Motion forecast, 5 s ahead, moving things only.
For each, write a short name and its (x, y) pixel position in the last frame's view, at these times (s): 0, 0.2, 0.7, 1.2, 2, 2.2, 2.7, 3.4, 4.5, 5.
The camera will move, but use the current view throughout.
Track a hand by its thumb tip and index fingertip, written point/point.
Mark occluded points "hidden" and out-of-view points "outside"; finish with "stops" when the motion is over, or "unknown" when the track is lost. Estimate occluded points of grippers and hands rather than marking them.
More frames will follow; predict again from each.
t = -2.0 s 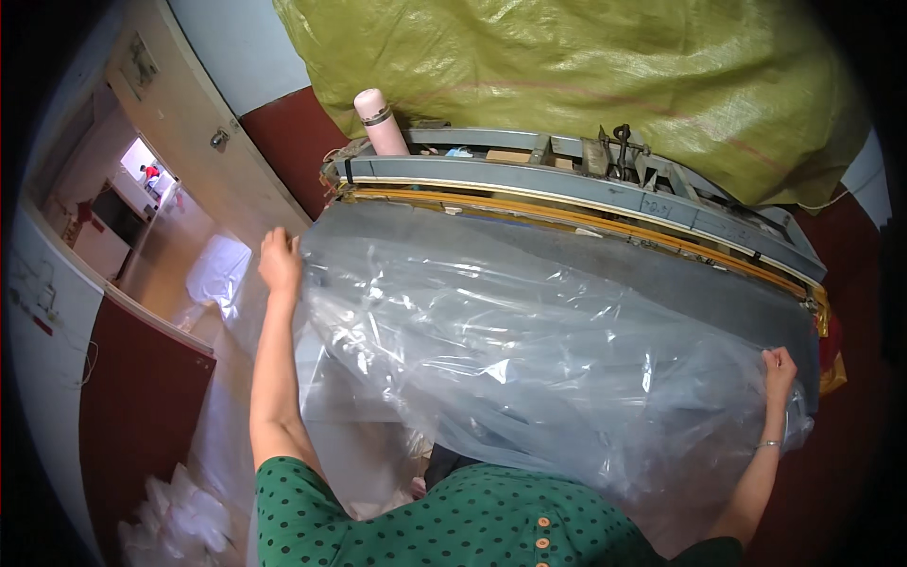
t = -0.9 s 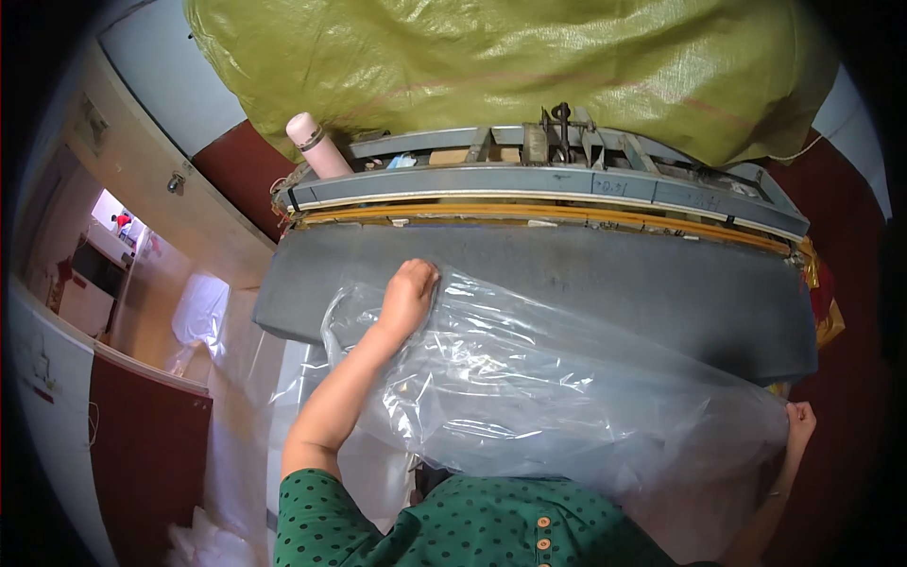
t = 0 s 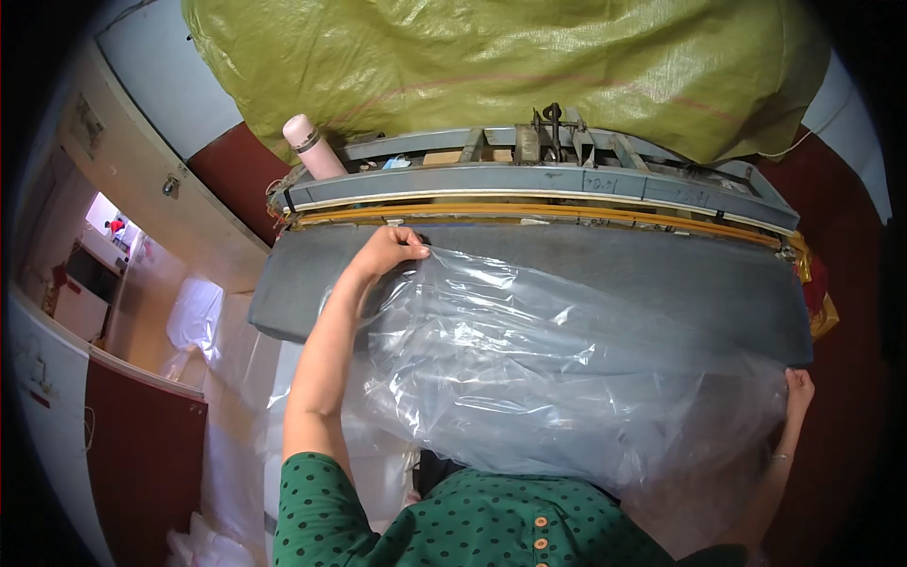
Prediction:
large clear plastic sheet: (560, 376) (567, 363) (571, 342) (565, 327) (548, 370) (557, 373) (544, 399) (580, 377) (608, 396) (650, 397)
left hand: (426, 253)/(419, 252) (391, 227)/(391, 228) (363, 215)/(363, 227) (344, 215)/(342, 221) (409, 259)/(409, 262) (435, 268)/(446, 267) (470, 300)/(491, 282) (336, 393)/(339, 383) (448, 422)/(458, 429) (593, 428)/(603, 432)
right hand: (790, 371)/(791, 379) (793, 328)/(793, 330) (754, 245)/(754, 247) (754, 238)/(758, 242) (781, 400)/(782, 410) (786, 378)/(790, 382) (492, 271)/(491, 243) (794, 217)/(787, 212) (799, 312)/(799, 320) (799, 307)/(797, 314)

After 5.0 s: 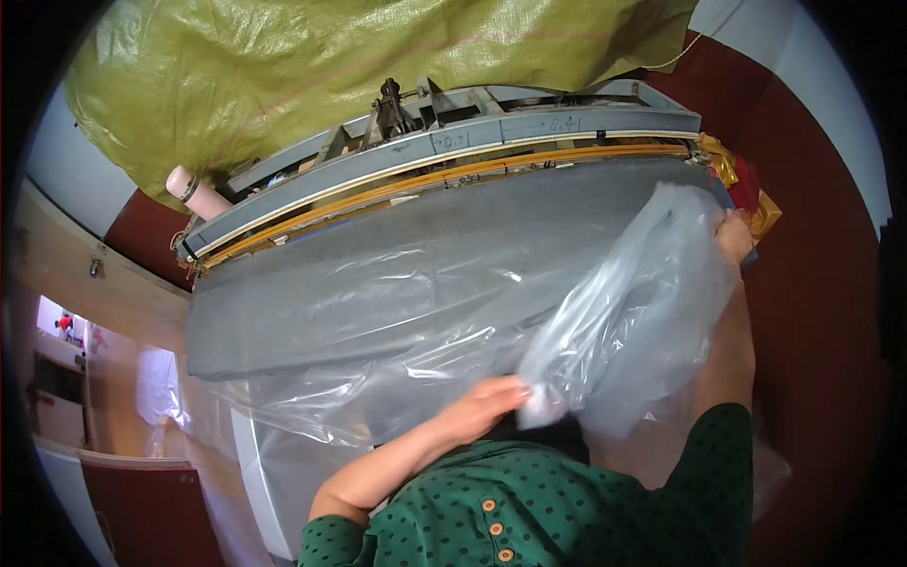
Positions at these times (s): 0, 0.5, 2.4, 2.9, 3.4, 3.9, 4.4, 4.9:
large clear plastic sheet: (581, 340) (514, 363) (486, 336) (485, 290) (476, 284) (426, 297) (396, 339) (456, 337)
left hand: (513, 388)/(530, 390) (369, 432)/(367, 416) (307, 278)/(300, 278) (242, 258)/(245, 264) (238, 252)/(238, 255) (240, 259)/(236, 260) (253, 351)/(241, 340) (310, 407)/(315, 397)
right hand: (730, 210)/(731, 218) (729, 206)/(727, 212) (756, 211)/(754, 213) (664, 156)/(662, 160) (666, 152)/(672, 155) (577, 101)/(580, 95) (545, 223)/(555, 223) (698, 258)/(707, 265)

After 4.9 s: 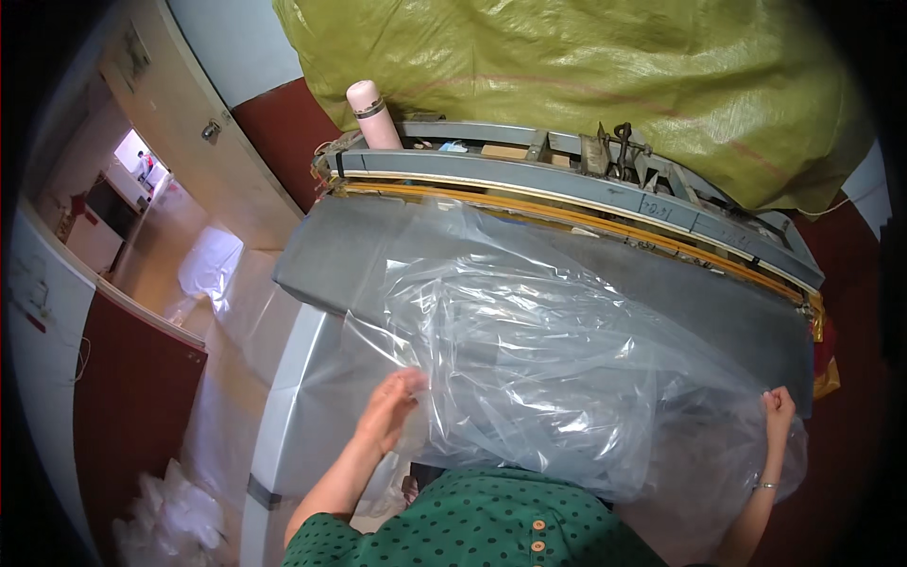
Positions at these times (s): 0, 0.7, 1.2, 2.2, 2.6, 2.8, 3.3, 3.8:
large clear plastic sheet: (546, 369) (567, 369) (586, 400) (601, 368) (589, 345) (594, 340) (587, 351) (604, 397)
left hand: (404, 376)/(409, 368) (418, 261)/(415, 249) (506, 328)/(505, 280) (426, 199)/(425, 204) (402, 189)/(402, 197) (400, 187)/(397, 192) (403, 224)/(396, 221) (522, 268)/(527, 263)
right hand: (769, 394)/(773, 403) (771, 400)/(774, 408) (764, 465)/(768, 470) (794, 336)/(794, 338) (774, 284)/(773, 290) (779, 291)/(779, 297) (775, 292)/(776, 299) (798, 435)/(798, 440)

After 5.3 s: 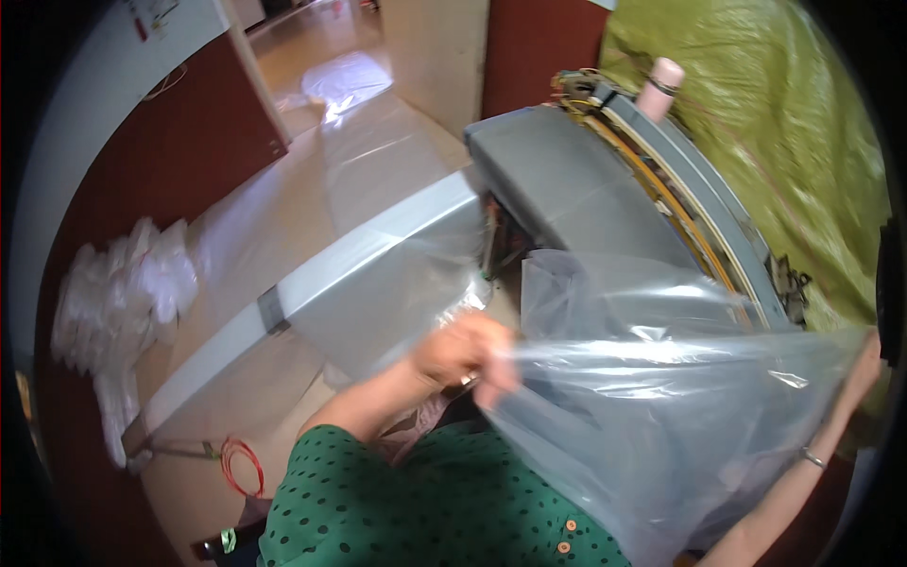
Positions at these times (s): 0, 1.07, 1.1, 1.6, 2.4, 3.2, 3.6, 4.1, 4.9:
large clear plastic sheet: (638, 397) (530, 389) (522, 384) (559, 378) (623, 406) (618, 403) (619, 402) (606, 456) (647, 377)
left hand: (491, 354)/(495, 380) (346, 260)/(345, 256) (390, 246)/(389, 243) (513, 11)/(518, 11) (678, 301)/(680, 286) (681, 293)/(674, 299) (672, 323)/(667, 322) (474, 333)/(474, 330) (543, 122)/(533, 109)
right hand: (868, 332)/(867, 323) (661, 276)/(655, 260) (632, 279)/(627, 254) (574, 345)/(574, 341) (698, 310)/(704, 312) (684, 302)/(686, 301) (707, 321)/(707, 318) outside (760, 535)/(753, 543)

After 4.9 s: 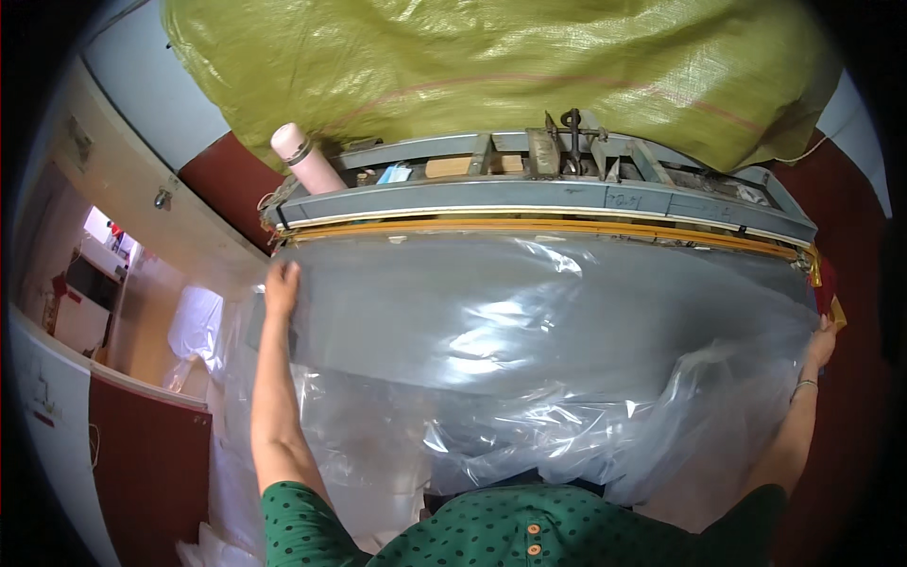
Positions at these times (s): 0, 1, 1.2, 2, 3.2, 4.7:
large clear plastic sheet: (539, 376) (629, 408) (641, 392) (567, 409) (580, 391) (604, 344)
left hand: (293, 266)/(283, 260) (608, 490)/(605, 486) (415, 343)/(441, 341) (204, 296)/(211, 293) (424, 266)/(419, 265) (341, 223)/(342, 228)
right hand: (825, 314)/(827, 323) (820, 325)/(819, 334) (822, 331)/(821, 337) (820, 327)/(822, 334) (831, 338)/(826, 340) (786, 257)/(789, 263)

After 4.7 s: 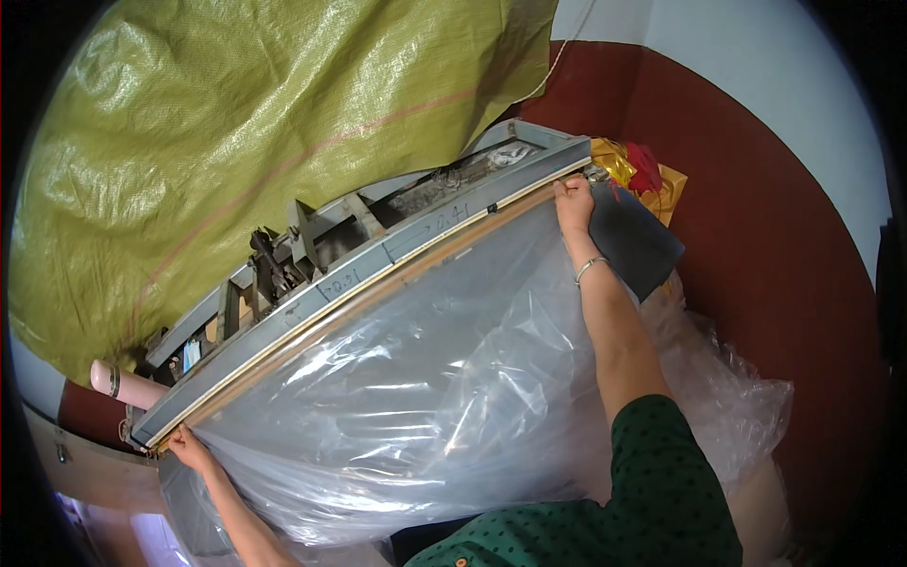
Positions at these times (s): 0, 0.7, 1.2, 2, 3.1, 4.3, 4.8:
large clear plastic sheet: (425, 397) (368, 445) (356, 477) (516, 392) (436, 472) (442, 473) (446, 480)
left hand: (177, 427)/(182, 430) (180, 451)/(180, 453) (192, 507)/(173, 501) (528, 474)/(520, 460) (256, 561)/(252, 552) (257, 499)/(254, 487) (269, 512)/(251, 492)
right hand: (559, 181)/(567, 183) (484, 179)/(492, 169) (272, 428)/(280, 418) (630, 215)/(639, 217) (631, 217)/(639, 218) (680, 229)/(682, 235) (683, 236)/(685, 238)

